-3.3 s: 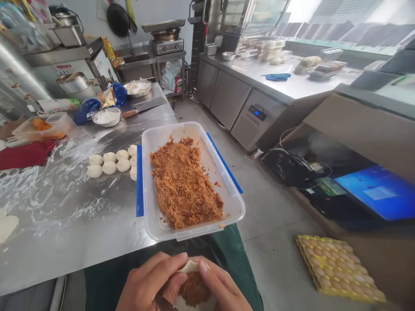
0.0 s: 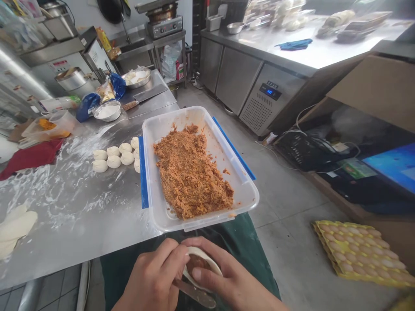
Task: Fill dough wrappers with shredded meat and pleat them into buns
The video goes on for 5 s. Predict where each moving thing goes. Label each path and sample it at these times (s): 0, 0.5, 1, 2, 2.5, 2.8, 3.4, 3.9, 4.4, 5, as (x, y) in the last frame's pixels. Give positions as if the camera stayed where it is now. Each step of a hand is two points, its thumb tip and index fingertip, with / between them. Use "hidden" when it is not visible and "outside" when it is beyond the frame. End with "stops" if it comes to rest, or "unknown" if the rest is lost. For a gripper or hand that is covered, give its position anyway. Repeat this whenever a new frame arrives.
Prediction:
filled dough bun: (202, 268) (198, 265) (199, 263) (194, 261) (198, 265) (198, 265) (195, 260) (194, 265) stops
flat metal filling spatula: (195, 294) (200, 295) (204, 300) (203, 297) (202, 299) (203, 296) (199, 295) (191, 297) (188, 297) hidden
left hand: (177, 261)/(191, 251) (178, 266)/(194, 248) (181, 267)/(197, 251) (178, 265)/(194, 252) (182, 266)/(197, 244) (179, 264)/(197, 241) (177, 261)/(194, 244) (175, 264)/(191, 247) (169, 267)/(189, 246) (166, 279)/(187, 259)
right hand: (192, 269)/(183, 252) (190, 257)/(184, 262) (189, 265)/(187, 265) (192, 249)/(181, 254) (196, 229)/(187, 259) (196, 228)/(187, 260) (195, 228)/(185, 259) (188, 231)/(180, 254) (189, 229)/(176, 256) (188, 230)/(174, 256)

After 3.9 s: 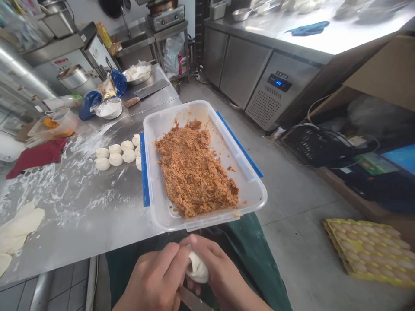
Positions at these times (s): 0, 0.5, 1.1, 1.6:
left hand: (177, 266)/(194, 249) (171, 268)/(192, 248) (169, 281)/(190, 261) (171, 280)/(189, 265)

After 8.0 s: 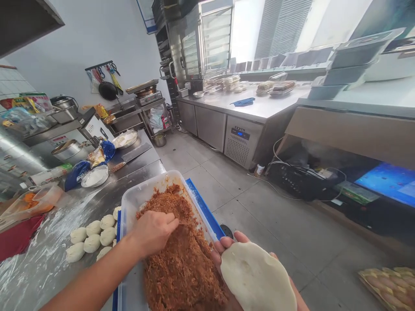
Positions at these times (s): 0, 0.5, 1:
left hand: (168, 224)/(171, 227) (155, 214)/(156, 215) (161, 240)/(166, 243)

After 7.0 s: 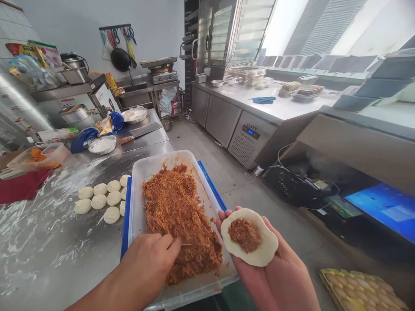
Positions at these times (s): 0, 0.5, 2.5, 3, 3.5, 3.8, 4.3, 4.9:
round dough wrapper: (249, 237) (250, 240) (220, 282) outside outside outside outside outside
flat metal filling spatula: (184, 245) (187, 249) hidden hidden hidden outside outside outside
right hand: (258, 221)/(239, 210) (264, 217)/(243, 214) (241, 244)/(212, 233) unknown

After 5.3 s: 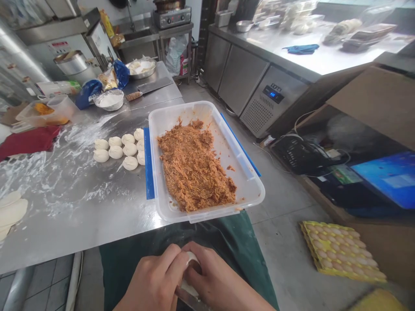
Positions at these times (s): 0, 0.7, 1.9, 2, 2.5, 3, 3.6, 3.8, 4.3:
round dough wrapper: (191, 270) (190, 261) (195, 260) stops
flat metal filling spatula: (191, 300) (195, 292) (192, 287) (193, 295) (201, 293) (201, 297) (196, 299) (200, 294) (204, 293)
left hand: (172, 270)/(189, 263) (170, 265)/(188, 247) (176, 256)/(189, 241) (176, 258)/(190, 249) (176, 266)/(195, 245) (179, 262)/(193, 250) (180, 266)/(194, 255) (177, 262)/(192, 251) (180, 264)/(197, 242)
right hand: (188, 267)/(184, 271) (182, 253)/(180, 259) (189, 258)/(179, 249) (188, 255)/(179, 251) (185, 259)/(187, 265) (190, 253)/(185, 258) (190, 254)/(186, 258) (192, 248)/(181, 252) (196, 226)/(185, 257)

